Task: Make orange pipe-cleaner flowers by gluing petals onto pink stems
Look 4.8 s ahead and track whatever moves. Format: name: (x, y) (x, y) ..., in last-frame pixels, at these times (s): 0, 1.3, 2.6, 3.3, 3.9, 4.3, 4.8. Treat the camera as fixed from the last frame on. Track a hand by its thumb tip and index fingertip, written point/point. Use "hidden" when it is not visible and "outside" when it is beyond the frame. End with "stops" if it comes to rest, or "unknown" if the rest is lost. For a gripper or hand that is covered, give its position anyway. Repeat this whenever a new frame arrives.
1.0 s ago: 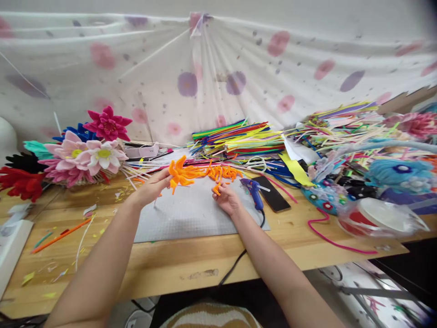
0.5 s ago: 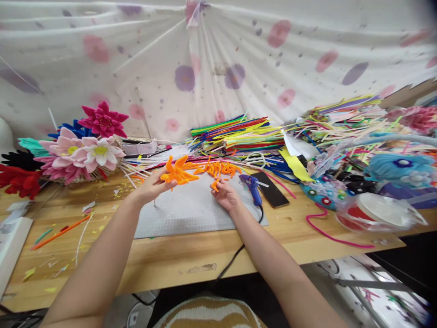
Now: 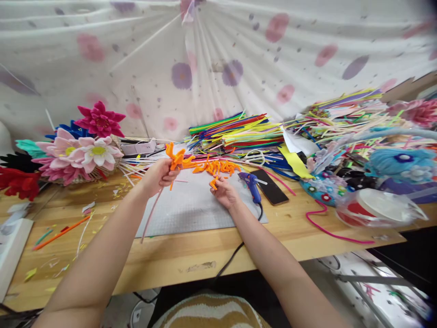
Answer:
orange pipe-cleaner flower on pink stem: (174, 162) (181, 172) (185, 174) (185, 175) (185, 174) (178, 167) (179, 172)
orange pipe-cleaner petal: (214, 183) (195, 167) (193, 175) hidden hidden hidden hidden
right hand: (215, 182)/(216, 177) (194, 167)/(197, 160) (195, 175)/(197, 170) (193, 177)/(194, 172) (203, 169)/(206, 165) (201, 178)/(204, 178) (188, 176)/(193, 177)

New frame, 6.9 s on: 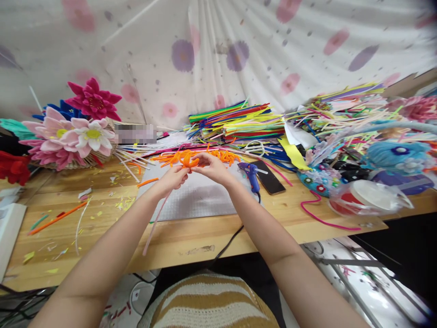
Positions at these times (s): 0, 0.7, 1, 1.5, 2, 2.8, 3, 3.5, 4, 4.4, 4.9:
orange pipe-cleaner flower on pink stem: (186, 161) (189, 164) (189, 164) (190, 162) (184, 159) (180, 171) (180, 171) (181, 173) (183, 176) (186, 174) (183, 168)
left hand: (191, 169)/(190, 173) (193, 172)/(190, 176) (188, 172)/(185, 179) (191, 171)/(185, 178) (183, 166)/(182, 170) (172, 173)/(178, 170) (174, 174)/(179, 172) (175, 175)/(180, 176) (178, 175)/(179, 179) (181, 173)/(181, 177) (177, 171)/(181, 169)
right hand: (192, 168)/(193, 162) (194, 169)/(192, 166) (192, 169)/(191, 166) (193, 168)/(192, 165) (194, 167)/(194, 160) (193, 173)/(196, 181) (196, 173)/(197, 179) (197, 166)/(199, 173) (196, 169)/(200, 175) (202, 168)/(204, 171) (199, 165)/(200, 173)

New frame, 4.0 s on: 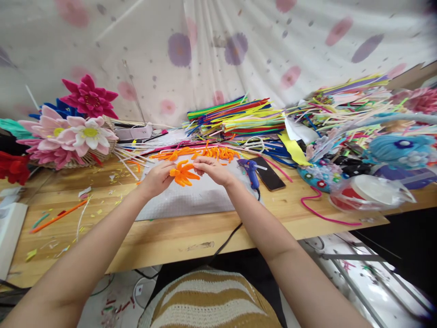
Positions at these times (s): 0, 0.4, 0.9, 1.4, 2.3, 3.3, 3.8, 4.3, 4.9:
orange pipe-cleaner flower on pink stem: (182, 173) (184, 171) (181, 165) (179, 163) (179, 165) (182, 167) (184, 169) (183, 171) (183, 174)
left hand: (176, 173)/(178, 176) (179, 170)/(180, 175) (176, 168)/(180, 166) (174, 169)/(176, 169) (177, 173)/(176, 177) (182, 174)/(181, 178) (184, 174)/(182, 179) (184, 176)/(178, 182) (184, 182)/(183, 182)
right hand: (194, 166)/(198, 172) (200, 165)/(202, 168) (197, 162)/(198, 170) (193, 167)/(196, 172) (193, 166)/(197, 171) (192, 166)/(196, 171) (197, 164)/(201, 171) (196, 166)/(199, 172) (204, 159)/(200, 173)

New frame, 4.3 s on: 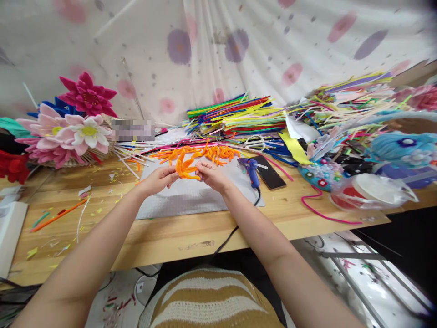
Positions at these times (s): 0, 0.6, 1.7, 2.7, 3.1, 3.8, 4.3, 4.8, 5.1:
orange pipe-cleaner flower on pink stem: (183, 169) (183, 173) (193, 164) (187, 162) (185, 164) (179, 171) (180, 171) (186, 160) (180, 164)
left hand: (183, 175)/(178, 181) (183, 181)/(183, 181) (187, 169)/(181, 153) (201, 178)/(201, 181) (187, 169)/(187, 173) (177, 161)/(174, 157) (175, 157)/(176, 154) (180, 166)/(183, 155) (182, 161)/(187, 160)
right hand: (196, 165)/(199, 171) (204, 158)/(200, 172) (186, 168)/(184, 165) (189, 162)/(187, 168) (185, 164)/(187, 171) (180, 173)/(182, 181) (183, 163)/(179, 175) (190, 151)/(186, 162) (182, 157)/(182, 170)

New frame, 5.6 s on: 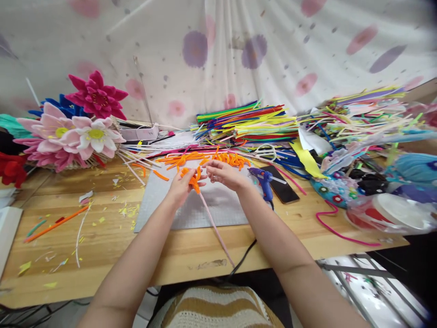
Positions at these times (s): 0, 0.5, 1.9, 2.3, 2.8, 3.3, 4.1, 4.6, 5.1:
orange pipe-cleaner flower on pink stem: (194, 179) (196, 183) (195, 193) (206, 180) (200, 185) (199, 179) (199, 182) (200, 178) (200, 175)
left hand: (197, 168)/(198, 172) (212, 178)/(205, 183) (207, 181)/(198, 191) (197, 172)/(209, 184) (204, 176)/(206, 182) (202, 172)/(202, 180) (205, 171)/(205, 182) (201, 165)/(202, 178) (200, 168)/(198, 179)
right hand: (205, 169)/(204, 168) (200, 170)/(196, 169) (198, 178)/(201, 181) (210, 167)/(213, 170) (201, 172)/(205, 175) (204, 177)/(201, 170) (202, 173)/(201, 170) (199, 169)/(204, 169) (201, 169)/(203, 171)

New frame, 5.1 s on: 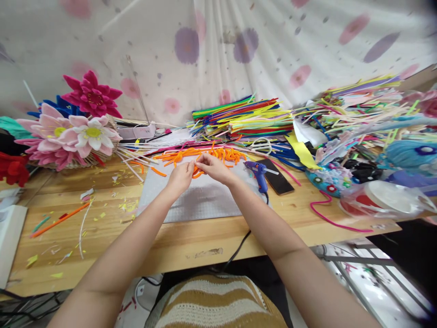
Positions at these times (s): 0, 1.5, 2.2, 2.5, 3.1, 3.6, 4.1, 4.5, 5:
orange pipe-cleaner flower on pink stem: (195, 169) (195, 170) (202, 175) (200, 171) (197, 169) (193, 169) (190, 169) (191, 168) (185, 163)
left hand: (195, 163)/(194, 174) (194, 161)/(195, 174) (201, 181)/(202, 183) (200, 183)/(194, 181) (201, 180)/(193, 179) (196, 179)/(192, 180) (192, 169)/(195, 175) (194, 169)/(197, 176) (190, 171)/(185, 177)
right hand: (195, 164)/(198, 166) (198, 165)/(198, 165) (207, 166)/(208, 165) (208, 170)/(204, 164) (204, 166)/(205, 167) (199, 167)/(203, 168) (193, 169)/(197, 170) (194, 165)/(201, 167) (210, 155)/(207, 157)

